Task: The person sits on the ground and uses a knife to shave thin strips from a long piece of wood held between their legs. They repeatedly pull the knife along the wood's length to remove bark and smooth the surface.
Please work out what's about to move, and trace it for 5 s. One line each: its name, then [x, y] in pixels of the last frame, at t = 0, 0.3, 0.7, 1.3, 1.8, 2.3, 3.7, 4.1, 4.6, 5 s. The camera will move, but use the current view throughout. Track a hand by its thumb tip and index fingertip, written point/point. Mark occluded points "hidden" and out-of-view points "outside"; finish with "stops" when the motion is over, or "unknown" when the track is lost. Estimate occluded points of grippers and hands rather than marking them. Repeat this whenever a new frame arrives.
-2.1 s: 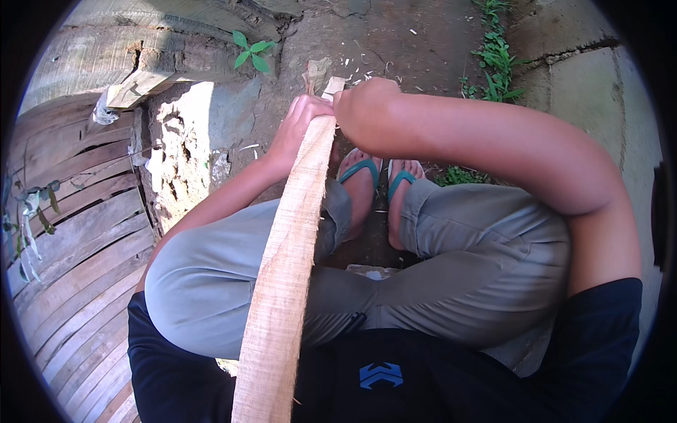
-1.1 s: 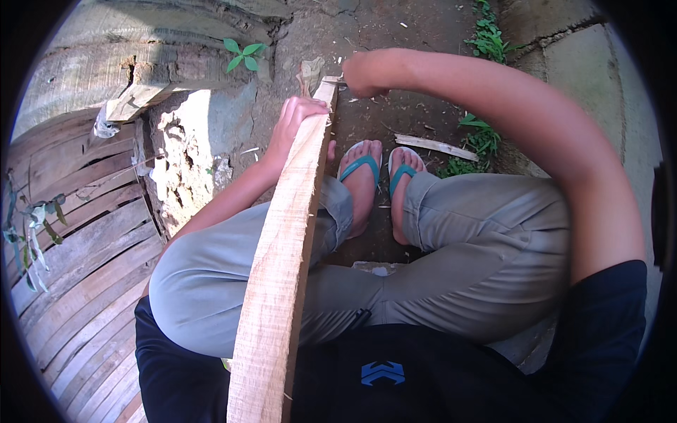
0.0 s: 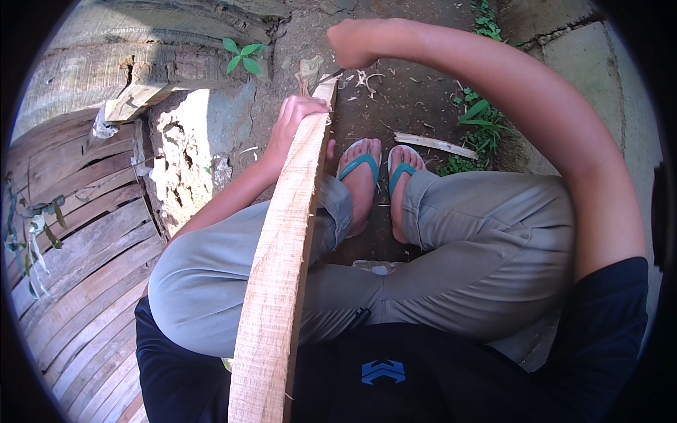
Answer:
small knife with a dark blade: [337, 73] [330, 79] [328, 80] [343, 78] [332, 79] [337, 76] [326, 80] [333, 75] stops
right hand: [349, 57]/[352, 55] [349, 71]/[343, 65] [353, 78]/[345, 71] [365, 79]/[361, 74] [355, 74]/[353, 70] [357, 67]/[352, 65] [347, 73]/[345, 74] [349, 65]/[348, 64] [354, 62]/[351, 60] [355, 59]/[352, 57]

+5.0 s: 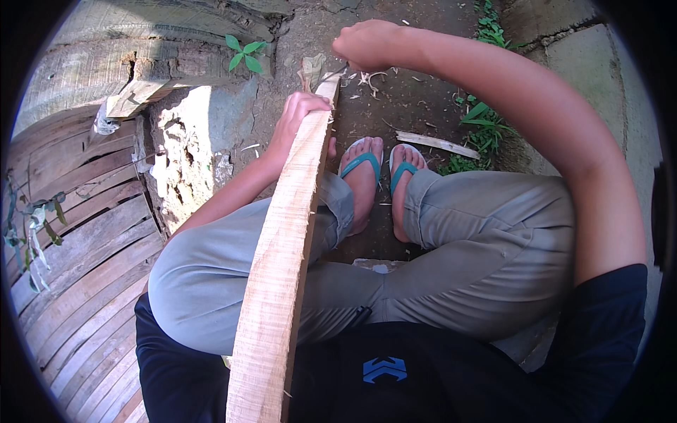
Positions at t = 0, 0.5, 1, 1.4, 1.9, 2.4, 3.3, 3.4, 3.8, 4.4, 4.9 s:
right hand: [359, 57]/[355, 55] [363, 70]/[366, 67] [363, 63]/[370, 65] [364, 71]/[376, 70] [362, 55]/[360, 47] [363, 65]/[374, 70] [356, 65]/[367, 68] [355, 64]/[361, 64] [356, 69]/[354, 65] [353, 64]/[360, 63] [355, 63]/[359, 60]

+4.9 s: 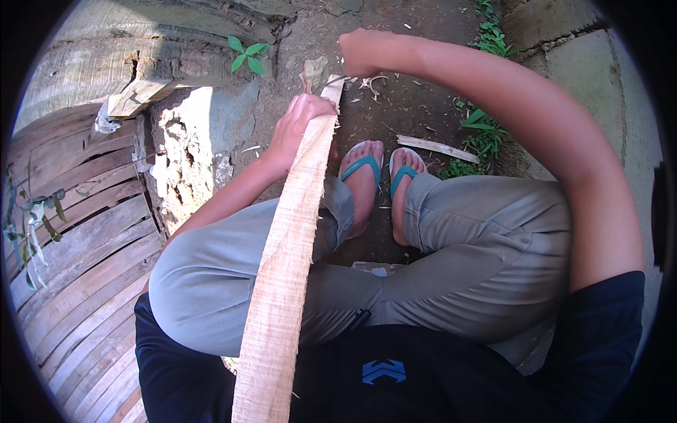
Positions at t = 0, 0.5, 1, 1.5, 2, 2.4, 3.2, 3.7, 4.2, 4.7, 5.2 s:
long pale wooden plank: [289, 243] [291, 241] [297, 244] [297, 244] [297, 244] [300, 250] [294, 252] [290, 250] [271, 238] [293, 244] [296, 242]
small knife with a dark blade: [341, 78] [348, 78] [344, 64] [341, 51] [361, 60] [353, 76] [355, 75] [358, 86] [343, 72] [349, 61] [345, 53]
left hand: [336, 144]/[332, 111] [336, 140]/[332, 111] [298, 120]/[299, 100] [295, 112]/[292, 112] [322, 158]/[320, 147] [332, 153]/[322, 128] [340, 154]/[317, 111] [333, 143]/[327, 113] [308, 116]/[308, 91] [326, 138]/[328, 108] [329, 135]/[332, 104]
right hand: [356, 67]/[360, 64] [361, 60]/[356, 57] [357, 44]/[366, 45] [347, 57]/[364, 51] [374, 65]/[380, 63] [379, 76]/[382, 73] [386, 77]/[385, 73] [377, 100]/[383, 102] [366, 92]/[372, 96] [368, 66]/[375, 62] [366, 50]/[377, 49]

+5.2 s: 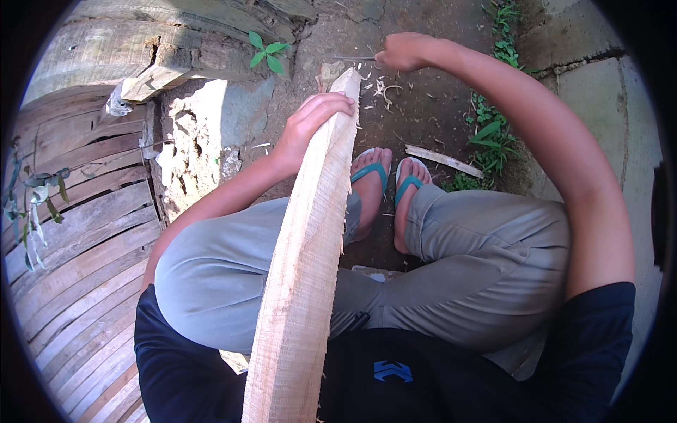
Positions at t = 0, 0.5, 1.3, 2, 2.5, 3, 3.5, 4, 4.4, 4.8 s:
small knife with a dark blade: [365, 59] [360, 61] [350, 74] [343, 78] [355, 75] [358, 71] [350, 74] [354, 73] [356, 74] [347, 77]
right hand: [386, 58]/[397, 59] [373, 49]/[374, 50] [374, 63]/[370, 58] [364, 72]/[363, 70] [379, 72]/[373, 68] [378, 55]/[378, 52] [373, 64]/[370, 62] [374, 64]/[372, 61] [373, 58]/[372, 56] [368, 70]/[365, 66]

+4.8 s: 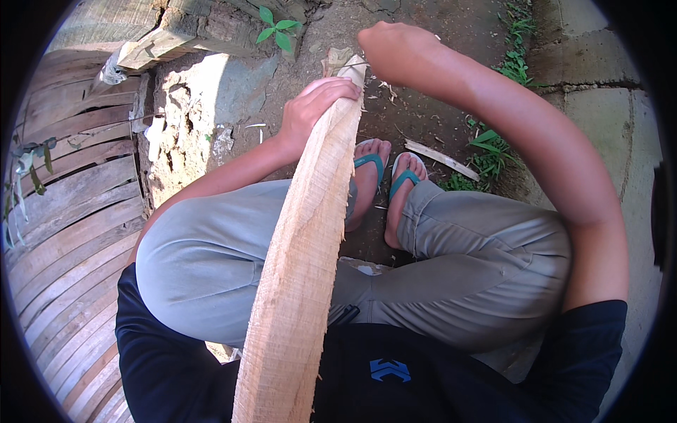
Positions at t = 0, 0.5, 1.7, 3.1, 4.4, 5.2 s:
long pale wooden plank: [309, 233] [307, 234] [311, 234] [314, 233] [285, 235] [281, 235]
small knife with a dark blade: [360, 63] [352, 67] [369, 63] [376, 62] [365, 64] [357, 63]
right hand: [382, 59]/[379, 54] [377, 68]/[374, 65] [394, 52]/[390, 49] [399, 51]/[398, 47] [389, 76]/[385, 73] [384, 77]/[379, 72]

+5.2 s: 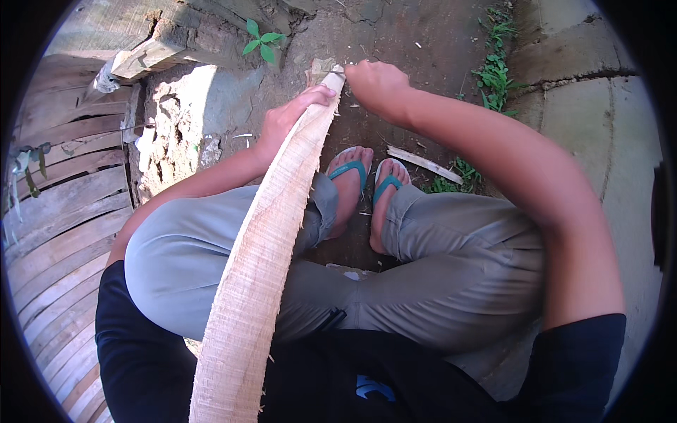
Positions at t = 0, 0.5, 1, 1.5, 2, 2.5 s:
long pale wooden plank: [266, 239] [285, 238] [296, 234] [297, 237] [294, 239] [284, 242]
small knife with a dark blade: [338, 72] [336, 66] [361, 59] [361, 66] [339, 73] [334, 75]
right hand: [364, 85]/[360, 80] [372, 61]/[369, 59] [378, 57]/[388, 55] [378, 59]/[386, 55] [368, 70]/[368, 68] [363, 77]/[361, 75]

